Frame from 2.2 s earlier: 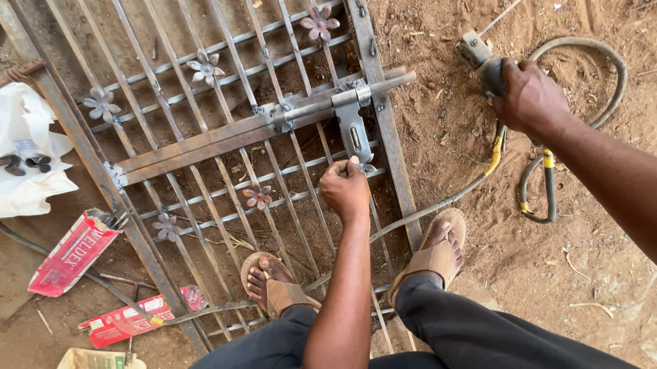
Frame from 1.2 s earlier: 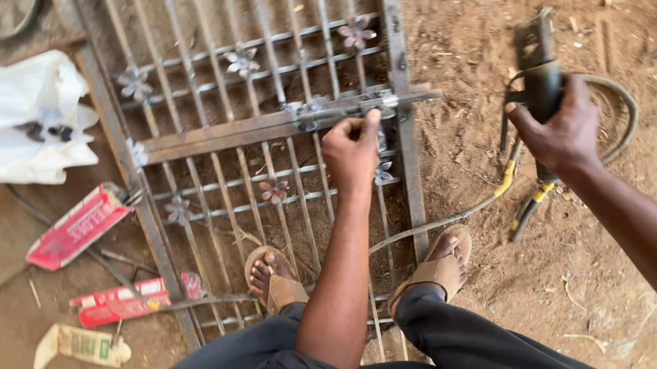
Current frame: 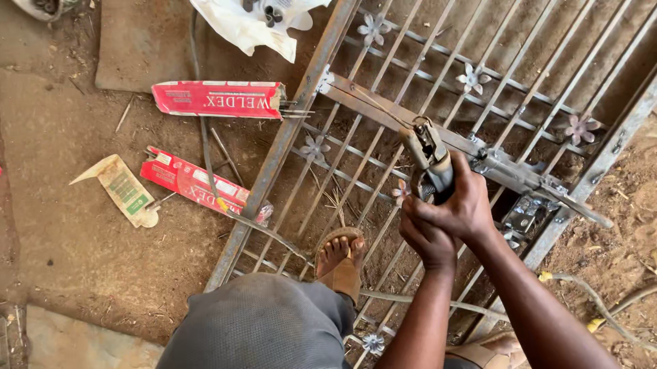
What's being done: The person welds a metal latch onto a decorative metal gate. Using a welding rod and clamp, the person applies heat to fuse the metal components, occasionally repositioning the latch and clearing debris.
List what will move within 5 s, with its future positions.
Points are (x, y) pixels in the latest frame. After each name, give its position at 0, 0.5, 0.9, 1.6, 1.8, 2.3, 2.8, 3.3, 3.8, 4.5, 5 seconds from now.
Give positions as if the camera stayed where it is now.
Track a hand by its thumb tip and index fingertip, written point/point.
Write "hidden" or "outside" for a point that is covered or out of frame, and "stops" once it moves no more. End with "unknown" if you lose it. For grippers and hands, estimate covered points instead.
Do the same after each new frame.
welding electrode holder with rod: (435, 162) (431, 166) (471, 148) (434, 160) stops
left hand: (411, 204)/(428, 197) (407, 207)/(426, 195) (440, 188)/(450, 199) (410, 206)/(418, 190) (411, 208)/(422, 195) (414, 208)/(410, 191) (417, 208)/(414, 193) (414, 207)/(417, 193) (412, 205)/(420, 192) (412, 204)/(422, 190) (412, 204)/(413, 188)
right hand: (413, 200)/(436, 160) (407, 200)/(431, 161) (447, 175)/(456, 162) (413, 196)/(433, 160) (413, 202)/(436, 171) (414, 202)/(437, 167) (414, 200)/(440, 172) (415, 200)/(437, 165) (414, 198)/(436, 162) (413, 196)/(436, 156) (412, 197)/(435, 152)

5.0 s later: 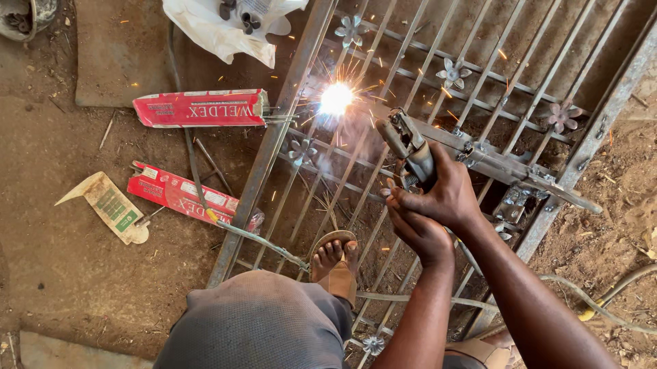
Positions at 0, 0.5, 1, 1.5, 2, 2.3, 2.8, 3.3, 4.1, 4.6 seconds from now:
welding electrode holder with rod: (416, 154) (415, 153) (450, 161) (477, 176) (473, 178) (472, 179) (470, 178) (468, 177) stops
left hand: (398, 200)/(399, 185) (394, 202)/(393, 183) (421, 208)/(432, 199) (454, 221)/(471, 209) (447, 222)/(463, 214) (447, 224)/(462, 213) (445, 224)/(458, 209) (443, 223)/(459, 212) (444, 223)/(444, 207) (440, 222)/(456, 213)
right hand: (398, 194)/(417, 146) (395, 192)/(414, 151) (421, 199)/(447, 158) (454, 215)/(480, 171) (449, 217)/(473, 181) (449, 217)/(474, 184) (448, 217)/(473, 181) (447, 217)/(472, 181) stops

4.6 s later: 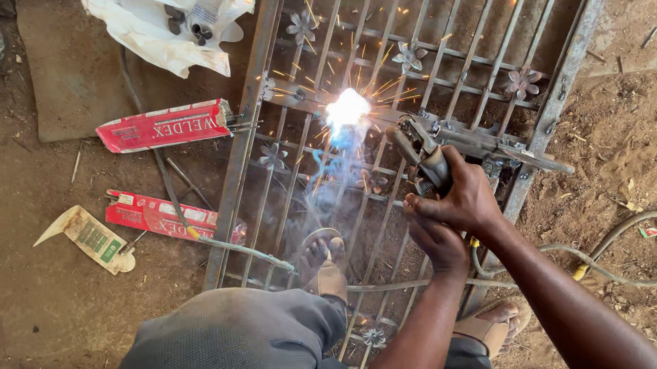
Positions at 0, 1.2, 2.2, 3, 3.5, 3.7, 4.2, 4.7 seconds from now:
welding electrode holder with rod: (430, 159) (431, 159) (491, 173) (484, 174) stops
left hand: (413, 207)/(429, 195) (422, 209)/(418, 190) (487, 224)/(484, 218) (481, 221)/(481, 220) (481, 221)/(480, 219) (481, 221)/(479, 216) (482, 224)/(471, 215) (480, 220)/(479, 216)
right hand: (414, 202)/(437, 165) (414, 201)/(437, 163) (473, 215)/(497, 184) (463, 215)/(492, 181) stops

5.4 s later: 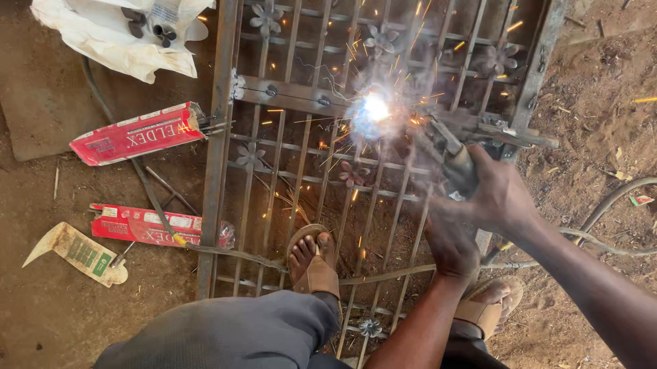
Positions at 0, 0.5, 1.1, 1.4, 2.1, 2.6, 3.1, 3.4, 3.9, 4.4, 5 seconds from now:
welding electrode holder with rod: (456, 160) (458, 161) (481, 163) (479, 166) (478, 168) (476, 169) (475, 168) (474, 169) (514, 173) (652, 308) outside
left hand: (455, 209)/(457, 204) (458, 215)/(455, 204) (472, 220)/(465, 209) (466, 218)/(470, 212) (466, 217)/(471, 218) (463, 218)/(469, 218) (464, 220)/(473, 213) (467, 221)/(474, 214) (486, 230)/(490, 224) (355, 200)/(369, 176) (470, 154)/(469, 151)
right hand: (433, 202)/(458, 160) (438, 204)/(464, 171) (461, 211)/(485, 173) (460, 209)/(483, 180) (458, 208)/(486, 181) (458, 210)/(486, 184) (452, 210)/(483, 175) (455, 209)/(485, 181) (479, 215)/(513, 172) (606, 337)/(648, 290) outside

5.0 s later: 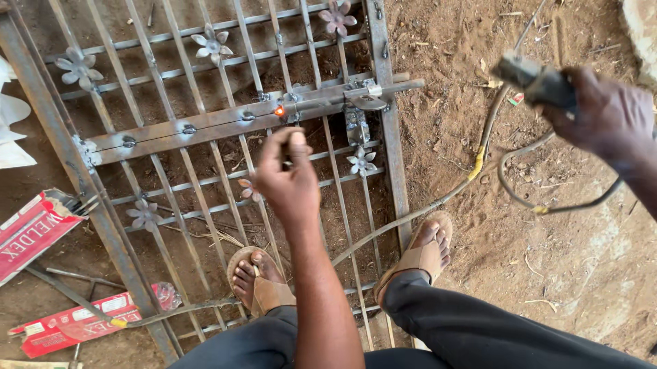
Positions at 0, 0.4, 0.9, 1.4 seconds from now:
welding electrode holder with rod: (542, 84) (547, 19) (512, 11) (499, 23)
left hand: (296, 136)/(297, 133) (318, 133)/(315, 130) (299, 121)/(299, 119) (283, 164)/(285, 162)
right hand: (551, 111)/(571, 82) (573, 35)/(576, 16) (543, 37)/(536, 8) (523, 31)/(515, 17)

